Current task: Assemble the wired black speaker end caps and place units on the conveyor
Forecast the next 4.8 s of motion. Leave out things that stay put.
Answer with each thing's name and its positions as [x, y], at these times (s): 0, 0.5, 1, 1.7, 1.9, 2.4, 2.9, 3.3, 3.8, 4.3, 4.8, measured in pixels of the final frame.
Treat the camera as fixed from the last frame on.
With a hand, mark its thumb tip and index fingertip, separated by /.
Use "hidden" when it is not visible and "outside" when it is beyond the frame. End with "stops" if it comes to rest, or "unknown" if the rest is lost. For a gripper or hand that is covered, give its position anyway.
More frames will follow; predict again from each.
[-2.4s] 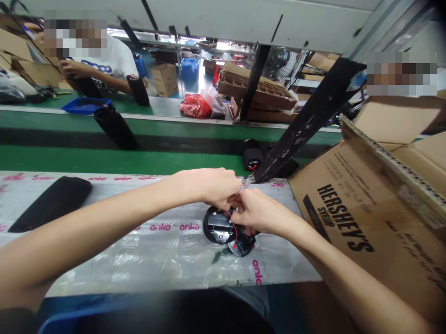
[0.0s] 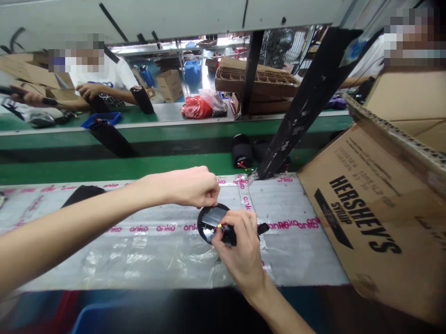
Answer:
black cylindrical speaker body with wires: [212, 224] [216, 225] [213, 228] [210, 233] [214, 233] [216, 239] [234, 244] [236, 249] [235, 250] [224, 236] [208, 213]
left hand: [212, 200]/[208, 208] [212, 204]/[210, 209] [213, 203]/[215, 206] [206, 211]/[204, 221] [204, 214]/[198, 225] [233, 275]/[214, 212] [247, 258]/[240, 228] [247, 263]/[257, 242] [246, 262]/[252, 239] [236, 259]/[218, 209] [208, 224]/[199, 194]
right hand: [225, 225]/[220, 227] [236, 204]/[229, 198] [223, 205]/[220, 215] [222, 213]/[216, 212] [231, 237]/[226, 209] [237, 236]/[229, 213] [261, 241]/[253, 265] [263, 249]/[269, 276] [266, 252]/[252, 255] [243, 240]/[235, 230] [213, 222]/[218, 195]

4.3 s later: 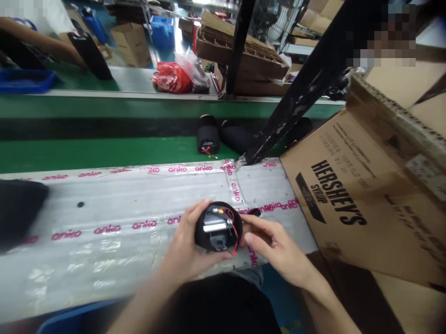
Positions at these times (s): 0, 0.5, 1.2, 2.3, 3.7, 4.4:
black cylindrical speaker body with wires: [218, 229] [198, 206] [202, 219] stops
round black end cap with strap: [237, 233] [237, 233] [237, 233] [234, 228] [238, 204] [235, 193]
left hand: [231, 251]/[210, 201] [201, 220]/[186, 184] [196, 234]/[184, 200] [206, 232]/[196, 235] [213, 203]/[213, 207] [212, 207]/[219, 209]
right hand: [239, 232]/[229, 221] [205, 216]/[208, 184] [208, 232]/[210, 194] [254, 244]/[224, 215] [244, 206]/[234, 187] [247, 184]/[218, 180]

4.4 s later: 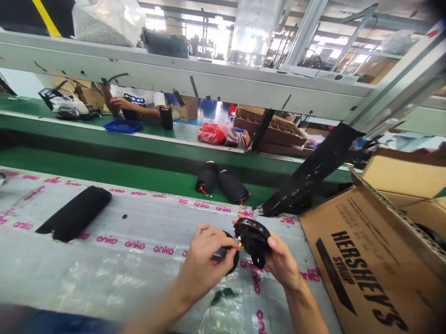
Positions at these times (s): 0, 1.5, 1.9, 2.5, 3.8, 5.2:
round black end cap with strap: [253, 238] [253, 253] [254, 256] [239, 258] [221, 252] [223, 254]
left hand: [232, 247]/[238, 250] [232, 250]/[240, 254] [233, 253]/[240, 257] [221, 252]/[228, 254] [205, 245]/[213, 238] [215, 232]/[231, 236]
right hand: [264, 234]/[239, 223] [263, 255]/[247, 235] [262, 259]/[250, 235] [231, 281]/[238, 232] [237, 249]/[236, 239] [238, 256]/[237, 243]

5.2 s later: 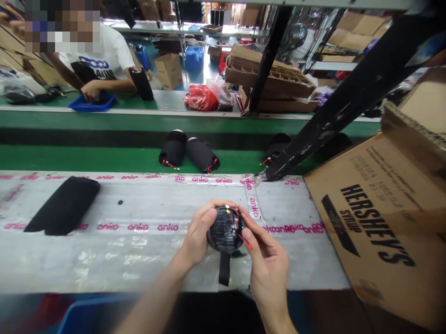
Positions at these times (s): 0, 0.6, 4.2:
black cylindrical speaker body with wires: [225, 232] [218, 234] [197, 114]
round black end cap with strap: [226, 228] [217, 232] [194, 85]
black cylindrical speaker body with wires: [201, 154] [201, 154] [230, 237]
left hand: [215, 206]/[233, 208] [217, 206]/[235, 210] [226, 240]/[237, 228]
right hand: [243, 226]/[241, 213] [238, 245]/[242, 218] [325, 270]/[324, 282]

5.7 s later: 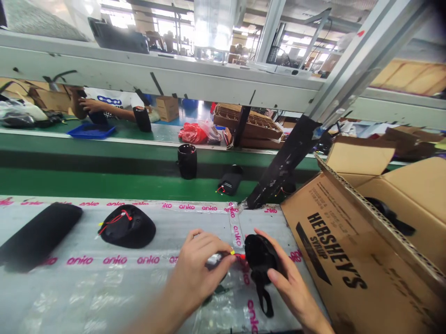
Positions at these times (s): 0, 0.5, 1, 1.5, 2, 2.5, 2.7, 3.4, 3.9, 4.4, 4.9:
round black end cap with strap: [261, 258] [260, 275] [253, 274] [248, 266] [242, 263] [246, 265] [245, 265] [244, 270] [245, 267] [225, 270] [210, 264]
left hand: [231, 252]/[232, 257] [228, 251]/[229, 262] [228, 251]/[229, 263] [227, 259]/[231, 265] [213, 260]/[220, 260] [225, 264]/[233, 269] [221, 264]/[230, 272] [221, 262]/[228, 266] [223, 267]/[224, 265] [212, 262]/[220, 257] [189, 259]/[206, 235]
right hand: [264, 264]/[256, 232] [251, 296]/[260, 244] [243, 296]/[254, 244] [250, 291]/[243, 238] [245, 283]/[238, 237] [249, 287]/[241, 238] [253, 284]/[238, 238] [242, 296]/[240, 240] [246, 294]/[237, 238] [216, 303]/[227, 244] [201, 287]/[221, 242]

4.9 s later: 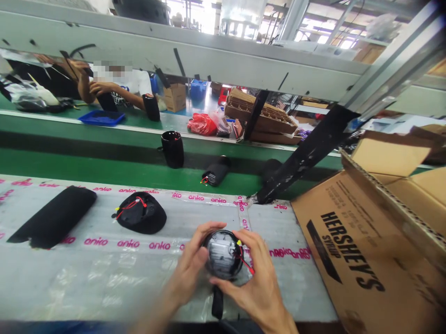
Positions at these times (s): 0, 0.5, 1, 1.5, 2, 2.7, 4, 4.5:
black cylindrical speaker body with wires: [222, 256] [225, 256] [223, 256] [224, 256] [224, 257] [227, 258] hidden [252, 181]
round black end cap with strap: [224, 254] [226, 253] [224, 254] [225, 253] [227, 254] [229, 255] hidden [277, 176]
black cylindrical speaker body with wires: [216, 171] [216, 171] [216, 171] [216, 171] [216, 171] [216, 171] [216, 171] [201, 194]
left hand: [205, 248]/[219, 226] [212, 240]/[225, 229] [207, 251]/[216, 232] [212, 232]/[230, 230] [216, 235]/[233, 235] [217, 236]/[234, 236] [198, 172]/[182, 160] [200, 206]/[188, 183]
right hand: [214, 275]/[235, 234] [241, 256]/[241, 235] [240, 261]/[238, 240] [243, 258]/[239, 239] [227, 278]/[238, 245] [242, 263]/[238, 241] unknown

